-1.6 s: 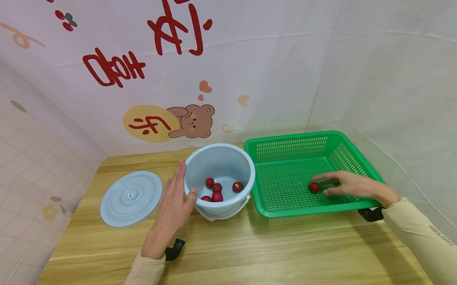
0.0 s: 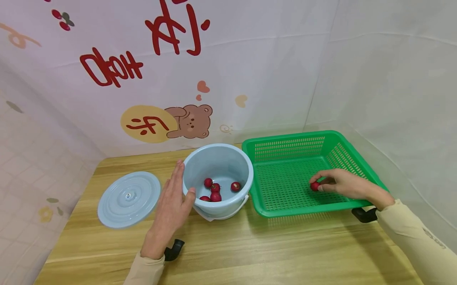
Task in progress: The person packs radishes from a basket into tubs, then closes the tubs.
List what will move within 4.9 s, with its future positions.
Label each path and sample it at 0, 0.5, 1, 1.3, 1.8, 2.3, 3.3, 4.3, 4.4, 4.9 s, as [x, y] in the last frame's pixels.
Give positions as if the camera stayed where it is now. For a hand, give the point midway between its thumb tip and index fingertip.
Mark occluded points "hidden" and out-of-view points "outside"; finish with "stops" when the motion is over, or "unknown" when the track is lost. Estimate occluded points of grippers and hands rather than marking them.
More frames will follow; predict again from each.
red radish: [315, 186] [315, 183] [309, 180] [300, 179] [287, 177] [264, 175] [227, 180] hidden hidden hidden
right hand: [317, 187] [317, 183] [313, 180] [304, 179] [291, 178] [268, 177] [228, 182] [242, 190] [252, 187] [291, 175]

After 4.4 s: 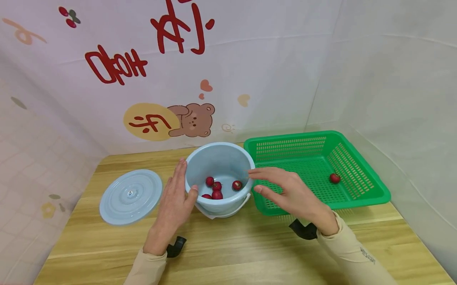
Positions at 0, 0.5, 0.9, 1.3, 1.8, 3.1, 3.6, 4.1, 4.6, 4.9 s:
red radish: [334, 178] [334, 178] [334, 178] [334, 178] [334, 178] [334, 177] [322, 179] stops
right hand: [254, 185] [293, 174] [317, 167] [327, 166] [329, 168] [325, 174] [325, 174] [331, 172] [339, 166] [328, 163]

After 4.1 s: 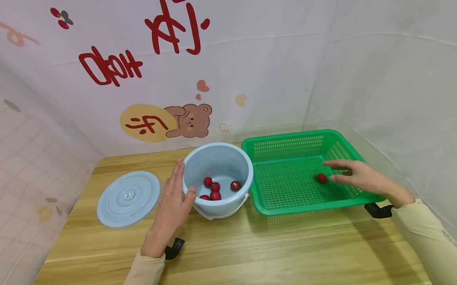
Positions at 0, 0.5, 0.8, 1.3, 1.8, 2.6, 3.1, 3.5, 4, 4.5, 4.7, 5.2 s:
red radish: [321, 178] [321, 178] [321, 178] [321, 178] [321, 178] [321, 176] [320, 170] [318, 164] [314, 160] [306, 159] [302, 158] [288, 158]
right hand: [329, 171] [337, 165] [327, 162] [318, 167] [319, 176] [320, 178] [320, 171] [320, 164] [316, 160] [308, 158] [305, 157] [292, 158]

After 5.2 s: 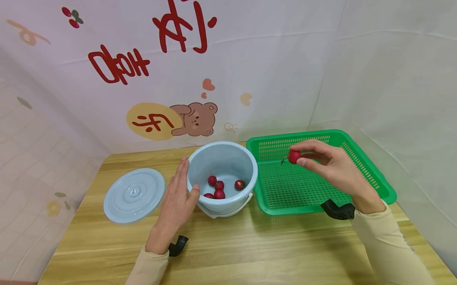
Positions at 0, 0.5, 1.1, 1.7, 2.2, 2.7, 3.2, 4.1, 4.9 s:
red radish: [294, 157] [273, 161] [250, 168] [237, 175] [234, 177] hidden hidden hidden hidden
right hand: [297, 157] [276, 164] [252, 171] [237, 179] [233, 181] [233, 181] [232, 183] [185, 210] [156, 219]

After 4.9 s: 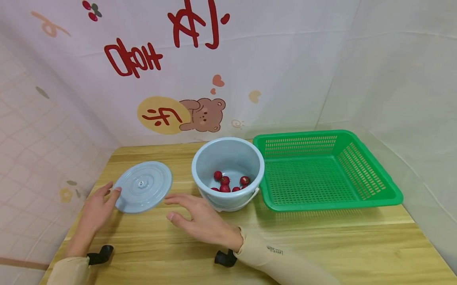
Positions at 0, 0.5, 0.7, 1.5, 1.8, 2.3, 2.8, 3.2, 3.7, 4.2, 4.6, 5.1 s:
light blue round lid: [142, 186] [142, 186] [142, 186] [142, 186] [142, 186] [142, 186] [137, 186] [132, 184] [125, 183] [122, 181] [121, 179] [128, 176]
right hand: [165, 209] [161, 199] [161, 193] [165, 179] [167, 178] [165, 180] [162, 179] [158, 179] [151, 178] [147, 176] [146, 176] [156, 174]

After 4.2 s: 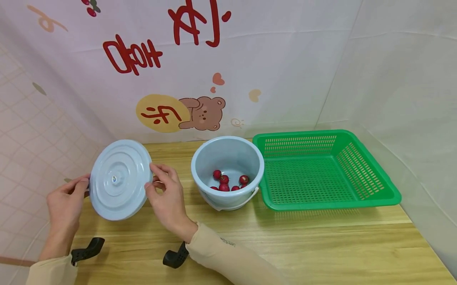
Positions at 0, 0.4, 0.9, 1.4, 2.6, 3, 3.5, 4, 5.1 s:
light blue round lid: [121, 180] [120, 178] [127, 174] [143, 170] [194, 166] [207, 164] [218, 164] [224, 164] [230, 164]
left hand: [87, 177] [84, 174] [90, 171] [103, 168] [147, 167] [161, 166] [174, 166] [182, 167] [192, 170]
right hand: [146, 175] [146, 175] [155, 173] [174, 171] [231, 166] [245, 163] [255, 162] [260, 160] [264, 159]

